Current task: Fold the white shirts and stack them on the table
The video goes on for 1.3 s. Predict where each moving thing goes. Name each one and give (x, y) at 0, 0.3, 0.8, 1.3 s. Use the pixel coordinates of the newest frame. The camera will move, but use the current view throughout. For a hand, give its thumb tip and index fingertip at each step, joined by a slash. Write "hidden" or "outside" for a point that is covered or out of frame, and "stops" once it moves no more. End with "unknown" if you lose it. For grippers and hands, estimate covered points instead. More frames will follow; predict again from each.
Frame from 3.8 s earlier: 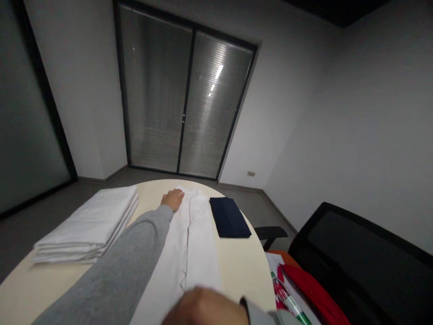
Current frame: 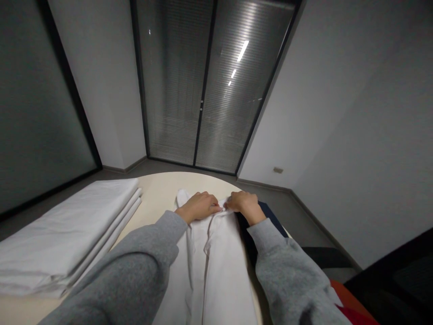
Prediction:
white shirt: (206, 266) (208, 263) (211, 254) (200, 257)
left hand: (221, 209)/(218, 209) (218, 212)/(227, 207) (218, 214)/(219, 216) (187, 183)/(179, 181)
right hand: (226, 207)/(231, 201) (229, 207)/(230, 199) (229, 189)/(227, 186) (203, 212)/(206, 208)

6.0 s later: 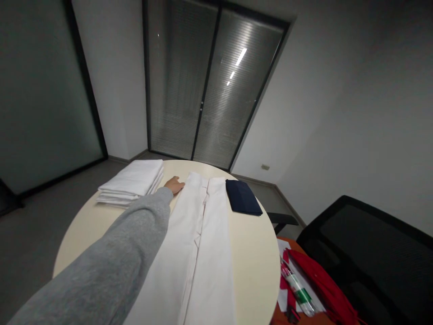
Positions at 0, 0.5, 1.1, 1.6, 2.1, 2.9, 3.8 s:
white shirt: hidden (202, 221) (202, 216) (200, 210) (193, 246) (189, 263) (190, 264)

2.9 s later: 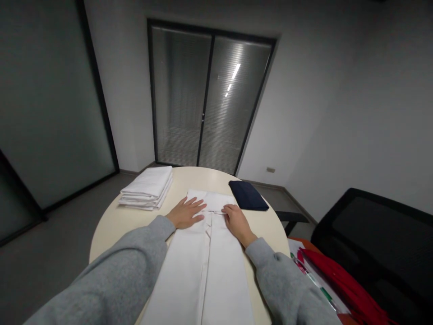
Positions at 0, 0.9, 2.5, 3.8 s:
white shirt: (203, 257) (204, 258) (209, 243) (207, 239)
left hand: (203, 217)/(208, 207) (199, 205)/(201, 205) (195, 201)/(196, 185) (201, 203)/(203, 203)
right hand: (229, 215)/(221, 212) (227, 214)/(221, 202) (231, 198)/(230, 187) (220, 207)/(215, 205)

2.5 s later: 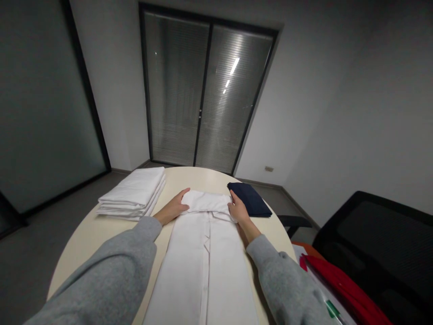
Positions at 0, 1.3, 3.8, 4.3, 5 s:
white shirt: (204, 257) (202, 254) (207, 263) (203, 265) (199, 268)
left hand: (189, 209)/(191, 189) (196, 210)/(198, 210) (157, 294)/(168, 282) (163, 292)/(160, 307) (169, 217)/(162, 211)
right hand: (229, 203)/(229, 191) (217, 215)/(212, 213) unknown

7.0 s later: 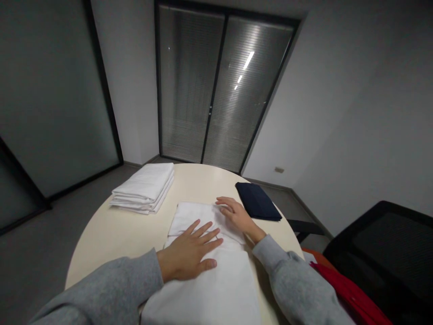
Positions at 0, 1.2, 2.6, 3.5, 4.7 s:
white shirt: (210, 262) (191, 279) (203, 295) (203, 304) (258, 197)
left hand: (215, 265)/(224, 242) (200, 305)/(206, 265) (198, 275)/(210, 247) (177, 251)/(173, 221) (196, 224)/(202, 217)
right hand: (219, 213)/(214, 206) (207, 287)/(208, 285) (193, 280)/(201, 241) (211, 281)/(208, 253) (260, 193)/(263, 196)

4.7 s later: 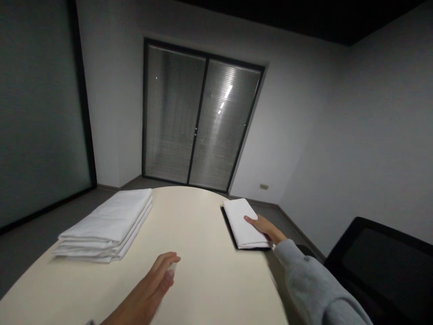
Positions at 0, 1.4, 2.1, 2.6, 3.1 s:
white shirt: (244, 223) (249, 230) stops
white shirt: (108, 217) (161, 232) (180, 272) (182, 252) (181, 251)
left hand: (170, 273)/(179, 259) (121, 210)/(129, 217) (162, 269)/(168, 269) (181, 248)/(184, 244) (183, 256)/(181, 249)

